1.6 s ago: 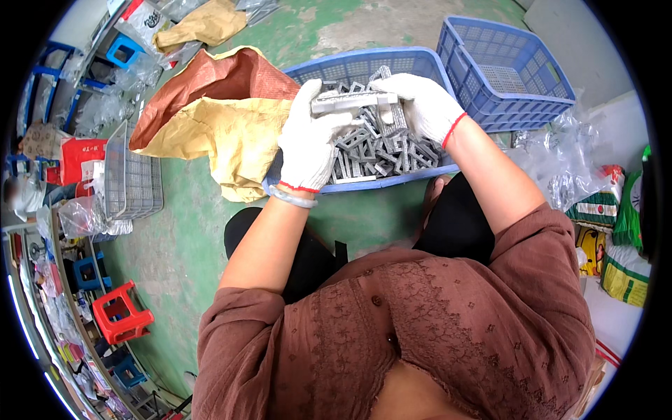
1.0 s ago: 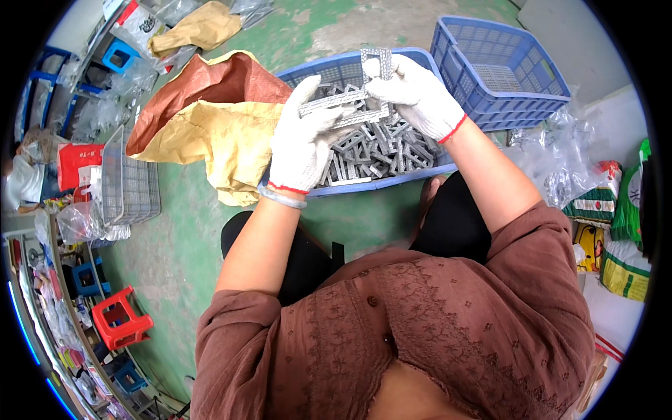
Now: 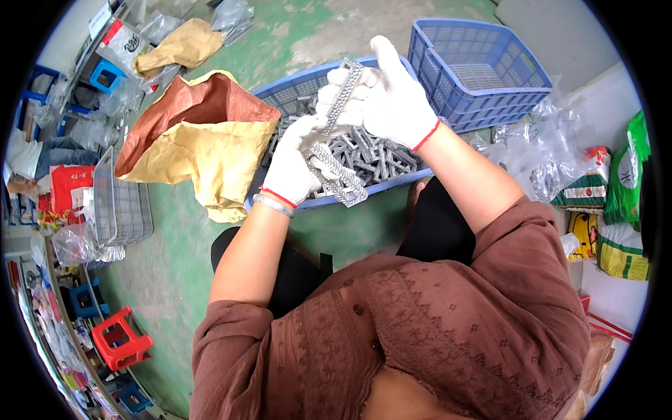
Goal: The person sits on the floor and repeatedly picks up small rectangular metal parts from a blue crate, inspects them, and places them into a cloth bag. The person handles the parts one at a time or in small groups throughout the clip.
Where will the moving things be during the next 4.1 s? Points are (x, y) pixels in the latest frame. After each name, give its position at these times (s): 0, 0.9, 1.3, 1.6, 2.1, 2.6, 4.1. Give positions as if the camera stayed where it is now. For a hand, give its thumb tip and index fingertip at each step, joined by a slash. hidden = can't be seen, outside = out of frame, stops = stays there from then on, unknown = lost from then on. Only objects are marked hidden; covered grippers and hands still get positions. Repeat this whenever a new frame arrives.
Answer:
rectangular metal frame: (336, 174) hidden hidden hidden hidden hidden (307, 163)
rectangular metal frame: (340, 98) (321, 102) (324, 102) (326, 102) (326, 104) (323, 105) (314, 107)
left hand: (310, 123)/(318, 123) (303, 123)/(299, 108) (303, 125)/(293, 108) (303, 125)/(291, 104) (299, 125)/(289, 101) (294, 124)/(285, 101) (260, 104)/(287, 102)
right hand: (379, 45)/(336, 75) (359, 87)/(332, 85) (362, 90)/(333, 82) (355, 94)/(333, 84) (355, 105)/(331, 87) (350, 103)/(332, 85) (367, 96)/(332, 84)

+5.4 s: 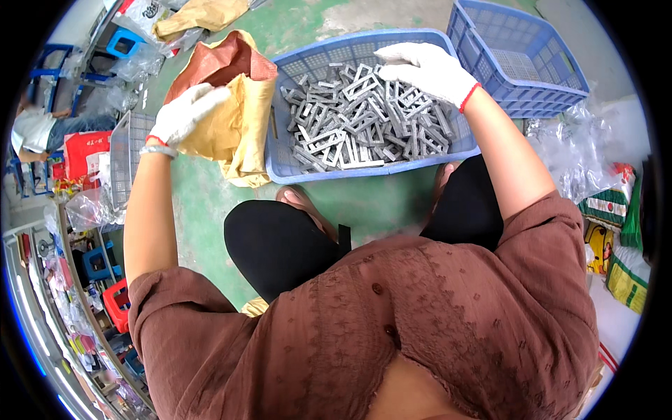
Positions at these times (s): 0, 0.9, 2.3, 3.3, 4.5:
rectangular metal frame: hidden hidden hidden (364, 96) (465, 134)
rectangular metal frame: hidden hidden (403, 112) (381, 113) (503, 47)
left hand: (218, 98)/(207, 90) (78, 143)/(81, 140) (339, 137)/(331, 131) (333, 121)/(340, 89) (456, 142)/(454, 146)
right hand: (383, 73)/(380, 55) (416, 115)/(406, 96) (422, 115)/(419, 105) (401, 106)/(392, 78) (522, 50)/(524, 47)

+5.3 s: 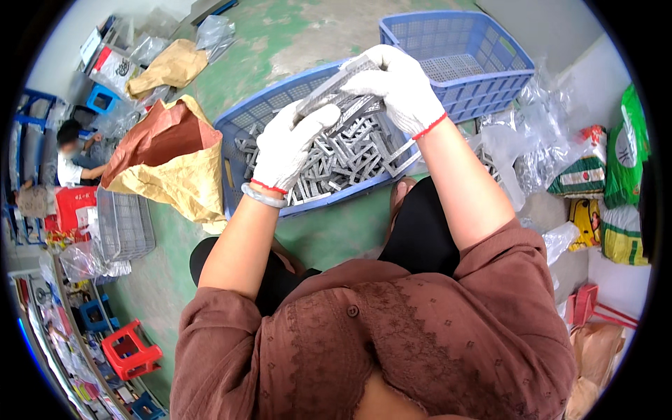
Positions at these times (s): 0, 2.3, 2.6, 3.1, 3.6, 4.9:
rectangular metal frame: (334, 88) (287, 125) (263, 144) (282, 209) (284, 203) (273, 202)
rectangular metal frame: (352, 109) (319, 148) (316, 126) (308, 120) (291, 128) (283, 121)
rectangular metal frame: hidden hidden (326, 131) (326, 123) (308, 135) hidden
left hand: (325, 115)/(322, 99) (259, 142)/(249, 110) (225, 146)/(243, 125) (295, 147)/(280, 122) (286, 147)/(280, 119) (239, 132)/(273, 132)
right hand: (352, 81)/(353, 70) (298, 119)/(294, 94) (305, 87)/(310, 72) (315, 68)/(316, 78) (297, 96)/(295, 91) (300, 139)/(289, 103)

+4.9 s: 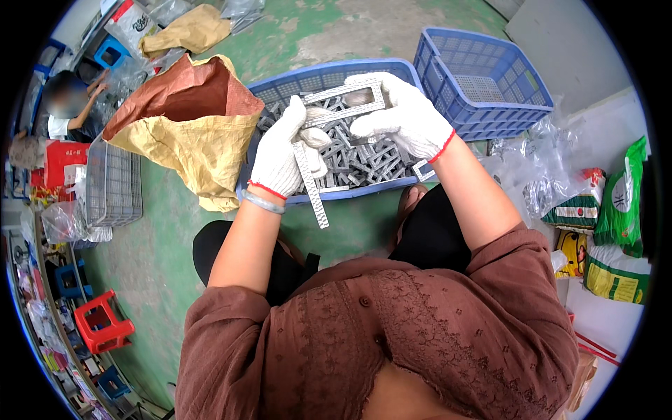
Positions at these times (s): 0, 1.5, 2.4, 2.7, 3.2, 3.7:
rectangular metal frame: hidden hidden (373, 117) (355, 116) (332, 112) (323, 109)
left hand: (289, 103)/(324, 112) (292, 121)/(300, 96) (201, 81)/(195, 69) (337, 137)/(341, 129) (317, 135)/(307, 114) (304, 134)/(294, 112)
right hand: (360, 125)/(351, 86) (361, 123)/(357, 73) (376, 84)/(371, 47) (379, 89)/(370, 43) (378, 102)/(370, 49) (365, 96)/(350, 84)

